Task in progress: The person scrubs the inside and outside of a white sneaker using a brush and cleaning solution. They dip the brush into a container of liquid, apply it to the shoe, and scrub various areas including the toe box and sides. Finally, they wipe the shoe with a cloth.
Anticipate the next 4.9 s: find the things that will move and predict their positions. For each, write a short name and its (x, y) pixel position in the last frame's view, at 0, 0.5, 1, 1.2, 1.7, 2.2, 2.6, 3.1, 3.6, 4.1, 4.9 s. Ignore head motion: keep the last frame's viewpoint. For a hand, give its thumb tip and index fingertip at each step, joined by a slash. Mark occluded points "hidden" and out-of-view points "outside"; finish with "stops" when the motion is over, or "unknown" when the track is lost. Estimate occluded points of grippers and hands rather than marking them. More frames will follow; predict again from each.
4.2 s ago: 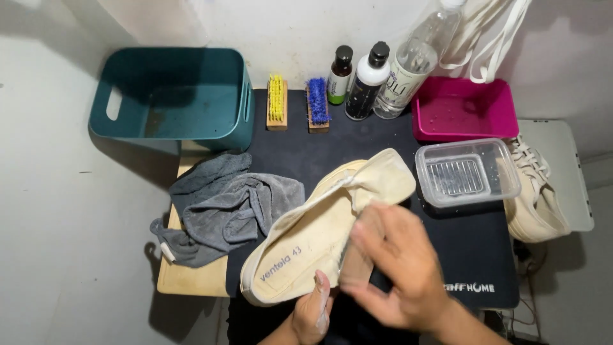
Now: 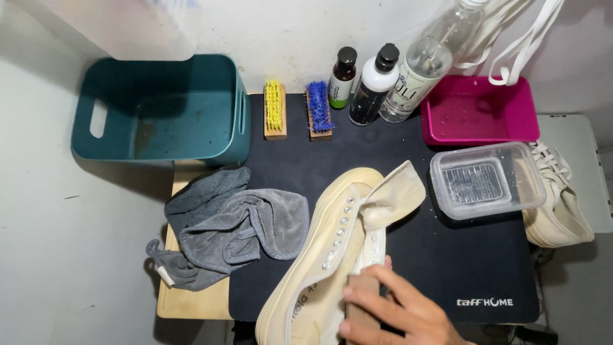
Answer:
white unlaced canvas sneaker: hidden hidden (320, 248) (328, 258) (317, 242) (327, 241) (337, 226) (336, 226) (336, 225) (337, 235) (328, 253)
wooden brush with black bristles: (361, 305) (374, 251) (376, 247) (373, 266) (323, 271) (320, 275) (303, 283) (309, 286) (314, 276) (302, 317) (326, 231)
cream Ventela insole: hidden hidden (303, 271) (311, 283) (287, 293) (294, 305) (307, 331) (313, 335) (312, 317) (336, 239) (325, 301)
right hand: (363, 331)/(347, 314) (356, 283)/(362, 248) (374, 273)/(368, 233) (379, 291)/(371, 246) (307, 298)/(328, 259) (315, 308)/(331, 264) (284, 304)/(309, 263) (304, 317)/(313, 260) (307, 297)/(314, 255) outside/(306, 305) (324, 259)/(347, 249)

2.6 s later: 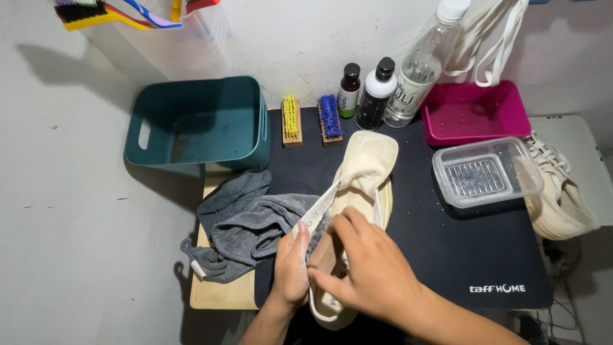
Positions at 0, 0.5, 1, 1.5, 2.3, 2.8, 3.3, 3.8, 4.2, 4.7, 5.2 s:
white unlaced canvas sneaker: (352, 211) (352, 212) (351, 212) (352, 221) (345, 239) (362, 208) (351, 227) (361, 223) (361, 223) (361, 225) (371, 222)
wooden brush with black bristles: (326, 249) (332, 252) (335, 244) (328, 275) (341, 203) (327, 245) (357, 187) (441, 254) (467, 260) stops
cream Ventela insole: (330, 299) (336, 303) (335, 288) (352, 221) (346, 275) (363, 210) (356, 250) (359, 237) (359, 237) (366, 227) (386, 220)
left hand: (302, 221)/(330, 214) (303, 228)/(331, 215) (303, 225)/(331, 213) (302, 224)/(331, 215) (307, 228)/(339, 221) (324, 236)/(320, 255) (319, 231)/(335, 208) (326, 226)/(316, 194) (353, 285)/(349, 282) (345, 269)/(360, 241) (376, 283)/(372, 231)
right hand: (310, 273)/(330, 237) (327, 284)/(333, 235) (329, 267)/(334, 229) (323, 306)/(330, 269) (342, 229)/(362, 217) (344, 278)/(349, 257) (366, 195)/(378, 195) (423, 285)/(474, 240) (446, 277)/(502, 242) (453, 285)/(504, 249) (401, 314)/(445, 291)

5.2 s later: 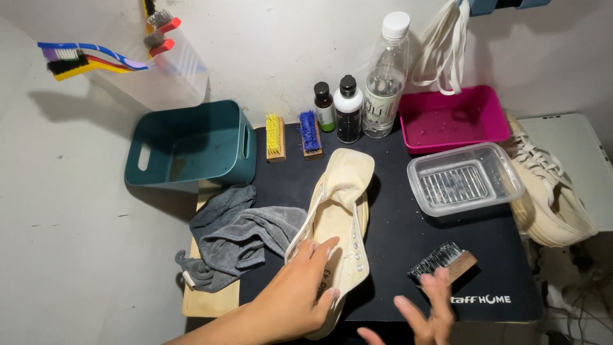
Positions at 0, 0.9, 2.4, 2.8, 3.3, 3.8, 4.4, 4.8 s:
cream Ventela insole: (333, 230) (326, 235) (311, 229) (309, 246) (323, 248) (314, 246) (281, 256) (281, 256)
left hand: (336, 291)/(336, 240) (329, 279)/(337, 239) (310, 243)/(326, 238) (302, 264)/(321, 255) (322, 275)/(322, 273) (335, 302)/(321, 296) (307, 262)/(295, 222) (259, 263)/(252, 241)
right hand: (360, 322)/(397, 299) (320, 339)/(326, 305) (304, 321)/(326, 286) (306, 328)/(335, 294) outside/(337, 325) (352, 314)/(363, 300) (420, 293)/(472, 252) (450, 307)/(480, 247)

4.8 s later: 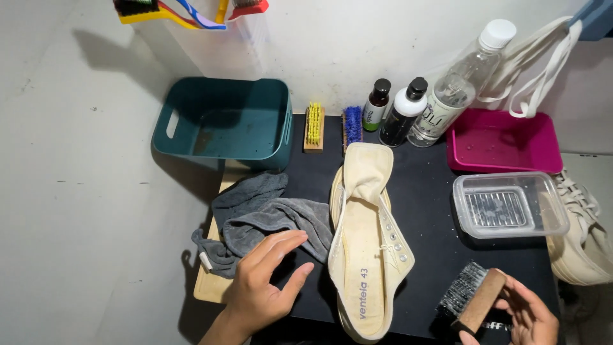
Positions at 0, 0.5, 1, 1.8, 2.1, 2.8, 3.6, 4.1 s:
white unlaced canvas sneaker: (366, 240) (366, 240) (366, 240) (365, 234) (377, 252) (373, 247) (373, 250) (373, 237)
wooden brush with black bristles: (472, 299) (433, 211) (412, 179) (425, 166) stops
light gray microfiber cloth: (268, 226) (268, 226) (268, 226) (273, 257) (387, 204) (348, 241) (360, 235) (362, 189)
cream Ventela insole: (363, 264) (363, 264) (363, 264) (363, 264) (363, 264) (380, 275) (371, 262) (379, 239)
left hand: (310, 264)/(305, 239) (314, 276)/(313, 254) (296, 249)/(271, 201) (244, 238)/(219, 251) (379, 187)/(379, 181) (370, 207)/(379, 196) (399, 173)/(404, 164) (347, 146)/(348, 141)
right hand: (475, 332)/(513, 276) (434, 245)/(428, 186) (408, 214)/(406, 181) (402, 249)/(395, 258) (406, 250)/(398, 254) (407, 176)/(406, 160) (395, 165)/(380, 160) (398, 169)/(374, 159)

